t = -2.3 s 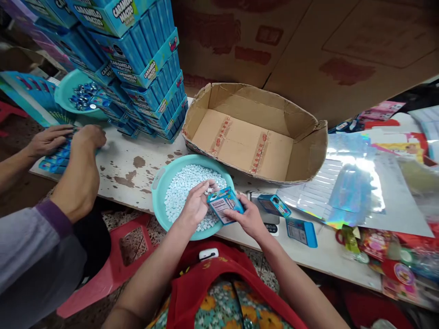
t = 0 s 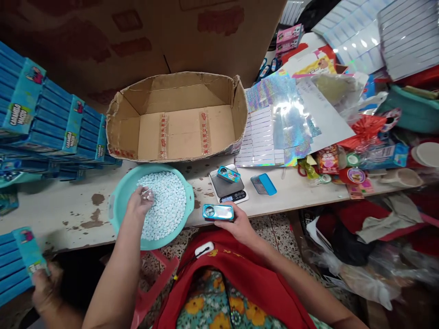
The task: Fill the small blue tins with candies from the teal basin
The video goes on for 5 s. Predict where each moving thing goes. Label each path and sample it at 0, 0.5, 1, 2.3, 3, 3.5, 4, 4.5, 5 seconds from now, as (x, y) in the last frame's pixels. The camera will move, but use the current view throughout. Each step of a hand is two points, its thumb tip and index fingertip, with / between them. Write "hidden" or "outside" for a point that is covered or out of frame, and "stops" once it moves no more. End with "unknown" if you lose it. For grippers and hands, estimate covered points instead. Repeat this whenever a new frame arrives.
small blue candy tin: (218, 213) (236, 209) (242, 210) (101, 195) stops
left hand: (150, 184)/(150, 190) (228, 169)/(225, 172) (225, 170)/(229, 168) unknown
right hand: (216, 224)/(219, 209) (241, 213)/(245, 202) (251, 212)/(254, 201) (249, 206)/(252, 200) (247, 201)/(248, 197) (250, 195)/(249, 190) (257, 193)/(254, 188) (277, 152)/(290, 135) (291, 51)/(308, 11)

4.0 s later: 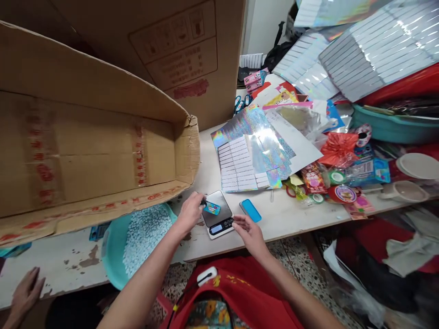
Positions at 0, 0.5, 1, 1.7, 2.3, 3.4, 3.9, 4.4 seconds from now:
small blue candy tin: (211, 208) (211, 208) (211, 208) (211, 208) (211, 208) (211, 208) (138, 215) (60, 246)
small blue candy tin: (250, 211) (250, 211) (250, 211) (250, 211) (250, 211) (250, 211) (224, 221) (194, 233)
left hand: (201, 207)/(207, 202) (199, 203)/(206, 201) (194, 198)/(194, 196) (193, 206)/(194, 204) (157, 219)/(157, 214) (148, 228)/(146, 222) (133, 225)/(123, 213) (61, 244)/(52, 244)
right hand: (234, 223)/(234, 217) (237, 185)/(248, 169) (208, 124)/(213, 101) (268, 195)/(270, 188) (268, 209)/(270, 203) (249, 212)/(255, 202) unknown

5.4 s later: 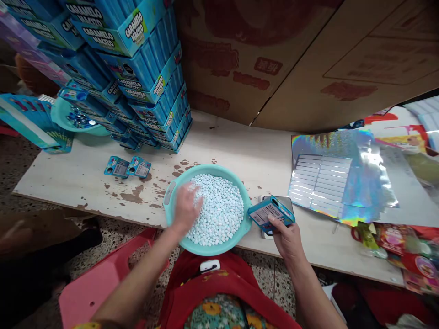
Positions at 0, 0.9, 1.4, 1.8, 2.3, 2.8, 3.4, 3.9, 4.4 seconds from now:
small blue candy tin: (271, 214) (237, 213) (222, 212) (221, 208) (219, 207) (217, 206) (234, 212) (235, 210) (221, 212)
left hand: (201, 198)/(200, 185) (210, 187)/(209, 189) (210, 185)/(208, 189) (207, 183)/(207, 191) (205, 182)/(208, 191) (202, 180)/(207, 189) (210, 187)/(207, 186) (213, 191)/(210, 195) (210, 184)/(210, 191)
right hand: (269, 215)/(271, 207) (233, 219)/(238, 208) (218, 220)/(221, 206) (219, 215)/(220, 204) (216, 214)/(217, 202) (213, 211)/(216, 200) (230, 220)/(234, 206) (234, 216)/(236, 206) (217, 216)/(220, 204)

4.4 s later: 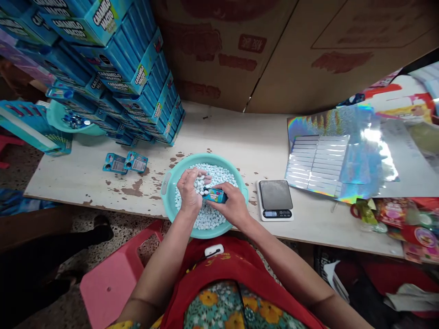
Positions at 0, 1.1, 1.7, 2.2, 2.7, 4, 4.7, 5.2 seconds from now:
small blue candy tin: (214, 196) (215, 194) (260, 191) (285, 188) (288, 188) (287, 188) (214, 191) (156, 186)
left hand: (197, 168)/(199, 175) (196, 168)/(200, 176) (212, 183)/(205, 176) unknown
right hand: (209, 199)/(212, 188) (211, 199)/(214, 188) (264, 200)/(268, 187) (291, 192)/(298, 182) (329, 224)/(326, 221) (284, 189)/(290, 180) (208, 199)/(210, 186) (174, 194)/(179, 172)

